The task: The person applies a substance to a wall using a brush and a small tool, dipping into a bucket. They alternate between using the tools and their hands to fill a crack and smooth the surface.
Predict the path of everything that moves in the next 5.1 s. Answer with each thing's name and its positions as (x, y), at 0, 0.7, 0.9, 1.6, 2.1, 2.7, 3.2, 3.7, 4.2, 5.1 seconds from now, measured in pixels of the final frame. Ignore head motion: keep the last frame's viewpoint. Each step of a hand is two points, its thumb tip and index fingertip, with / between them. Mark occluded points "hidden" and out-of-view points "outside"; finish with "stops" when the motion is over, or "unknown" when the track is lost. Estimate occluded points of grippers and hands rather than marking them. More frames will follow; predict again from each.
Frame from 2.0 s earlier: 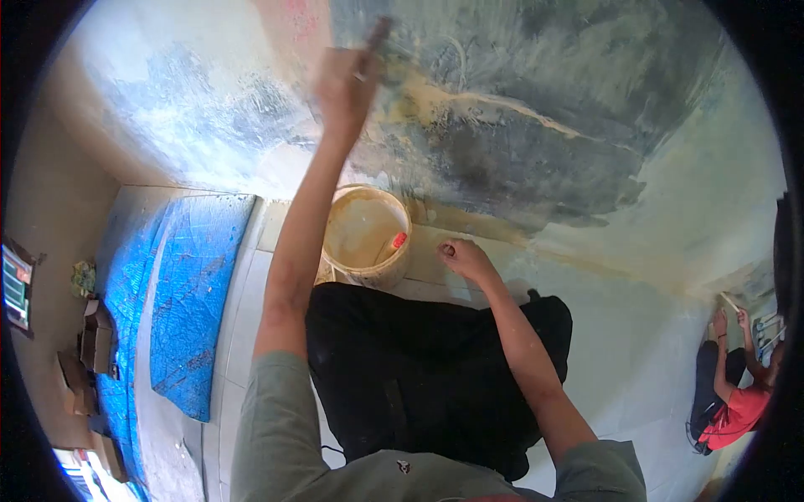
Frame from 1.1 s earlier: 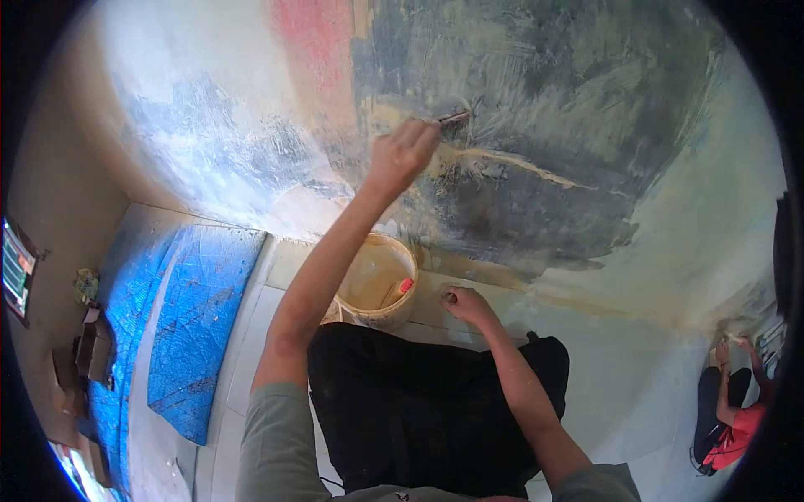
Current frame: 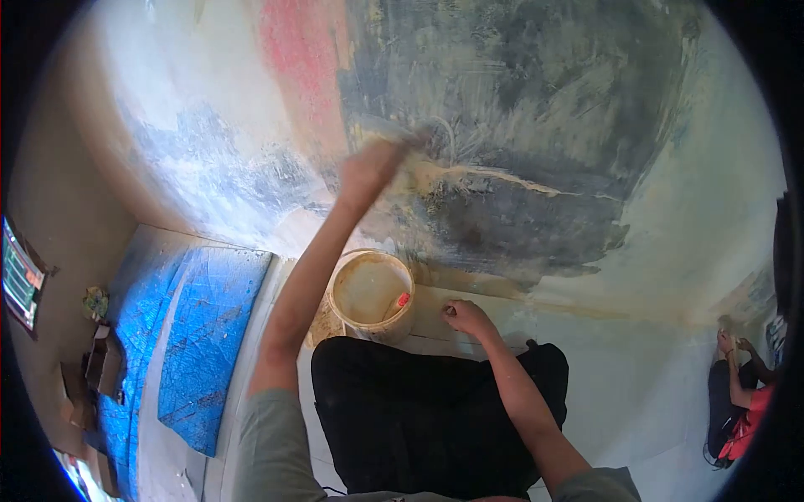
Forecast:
small dark-handled scraper tool: (411, 143) (338, 124) (342, 121) (404, 136) (391, 131) (427, 152) (401, 141) (415, 147) (404, 148) (414, 161)
left hand: (392, 155)/(392, 155) (344, 135)/(339, 135) (334, 135)/(330, 136) (393, 151)/(391, 151) (391, 149)/(388, 147) (409, 166)/(408, 166) (391, 153)/(389, 152) (405, 160)/(401, 161) (397, 161)/(391, 160) (396, 169)/(392, 171)

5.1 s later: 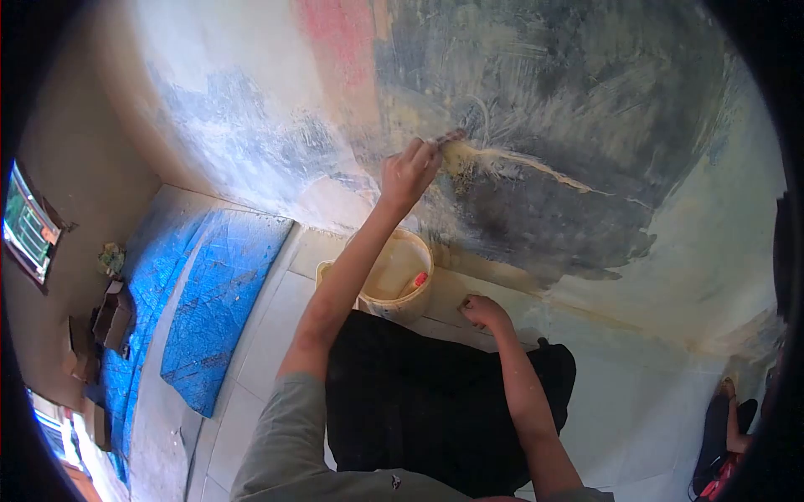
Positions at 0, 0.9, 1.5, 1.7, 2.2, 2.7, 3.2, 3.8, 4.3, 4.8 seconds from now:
small dark-handled scraper tool: (446, 139) (450, 144) (396, 73) (461, 114) (446, 98) (450, 83) (477, 115) (401, 59) (454, 85) (486, 112)
left hand: (426, 145)/(423, 147) (423, 153)/(419, 150) (395, 87)/(392, 90) (448, 131)/(448, 127) (430, 114)/(426, 111) (440, 105)/(438, 98) (453, 128)/(455, 121) (414, 83)/(409, 76) (444, 101)/(440, 98) (462, 127)/(460, 128)

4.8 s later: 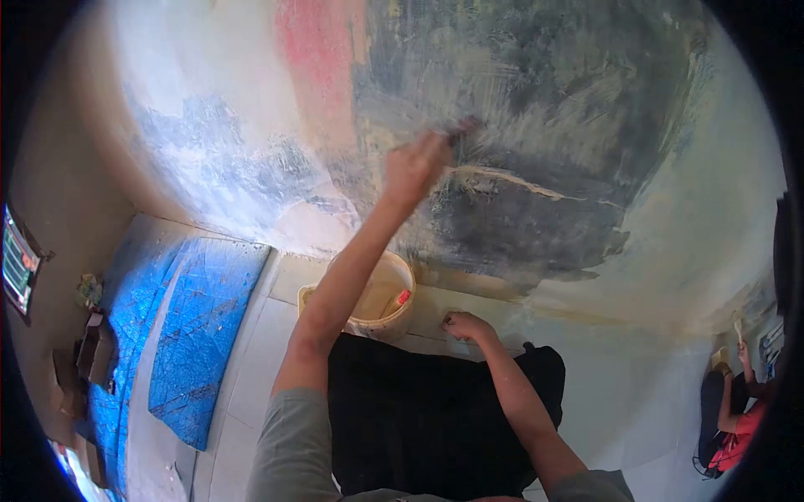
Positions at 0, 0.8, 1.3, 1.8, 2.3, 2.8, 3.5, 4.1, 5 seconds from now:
small dark-handled scraper tool: (461, 131) (450, 132) (465, 140) (365, 103) (396, 136) (375, 136) (353, 81) (375, 105) (378, 152)
left hand: (438, 146)/(436, 148) (431, 147)/(431, 147) (446, 156)/(447, 153) (378, 123)/(374, 121) (382, 144)/(378, 146) (375, 148)/(371, 149) (360, 98)/(353, 100) (367, 123)/(362, 123) (369, 163)/(365, 164)

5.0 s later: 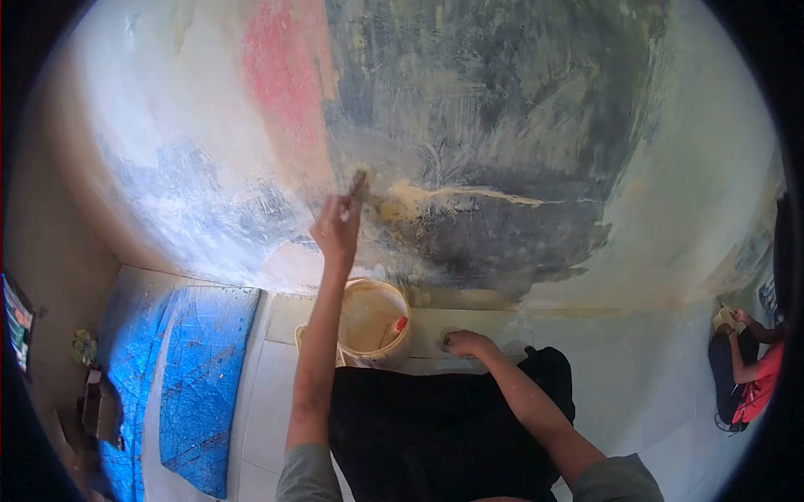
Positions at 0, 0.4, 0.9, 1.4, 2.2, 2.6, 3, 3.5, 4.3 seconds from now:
small dark-handled scraper tool: (357, 186) (366, 178) (347, 164) (342, 143) (357, 159) (367, 171) (349, 163) (354, 159) (353, 166)
left hand: (350, 198)/(346, 199) (361, 192)/(357, 196) (342, 178)/(337, 182) (338, 161)/(336, 162) (359, 176)/(355, 176) (353, 183)/(349, 183) (351, 178)/(342, 178) (353, 167)/(351, 160) (356, 178)/(353, 177)

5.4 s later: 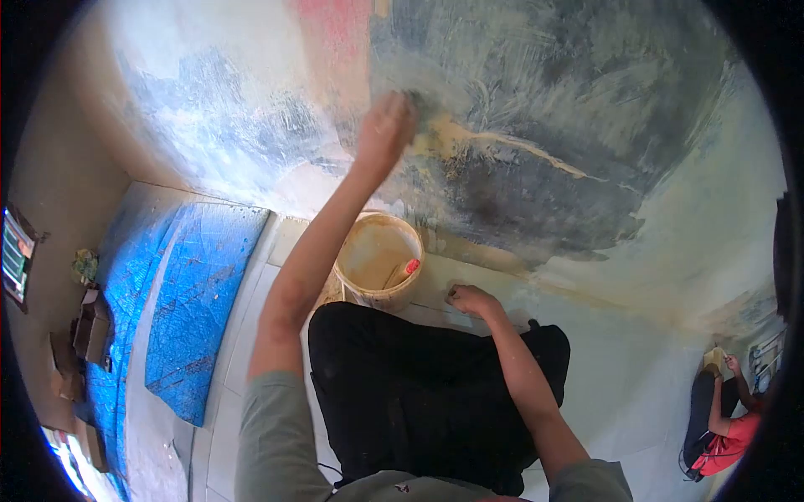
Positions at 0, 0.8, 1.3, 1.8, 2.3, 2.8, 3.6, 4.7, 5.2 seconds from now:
small dark-handled scraper tool: (410, 99) (400, 90) (384, 84) (380, 77) (425, 195) (484, 267) (494, 281) hidden hidden
wide wooden paintbrush with red handle tip: (398, 275) (398, 275) (398, 275) (398, 275) (398, 275) (398, 275) (390, 271) (399, 255) (408, 250)
left hand: (411, 116)/(405, 109) (396, 103)/(395, 100) (380, 93)/(376, 91) (378, 93)/(378, 90) (437, 183)/(432, 183) (489, 268)/(482, 267) (498, 282)/(491, 279) (499, 277)/(493, 270) (489, 272)/(483, 264)
right hand: (446, 300)/(453, 295) (447, 300)/(452, 296) (445, 298)/(453, 298) (447, 296)/(456, 297) (449, 300)/(454, 297) (514, 259)/(516, 253) (401, 271)/(402, 268) (423, 270)/(409, 251) (426, 265)/(421, 245)

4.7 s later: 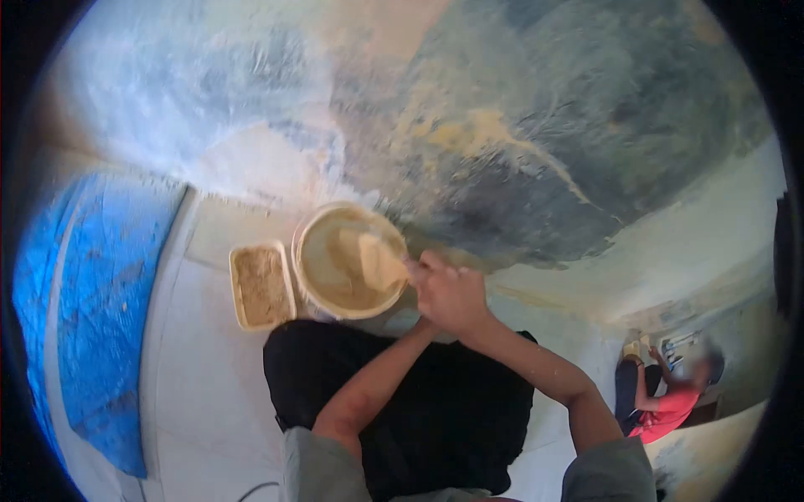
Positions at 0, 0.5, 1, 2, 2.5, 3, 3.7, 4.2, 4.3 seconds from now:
wide wooden paintbrush with red handle tip: (389, 265) (397, 257) (396, 257) (397, 252) (378, 276) (360, 287) (363, 258) (391, 273) (392, 273)
right hand: (423, 286)/(407, 262) (424, 279)/(419, 254) (426, 280)/(417, 255) (429, 281)/(426, 242) (411, 302)/(390, 285) (384, 344)/(369, 300) (370, 238)/(370, 250) (402, 267)/(402, 250) (405, 282)/(409, 256)

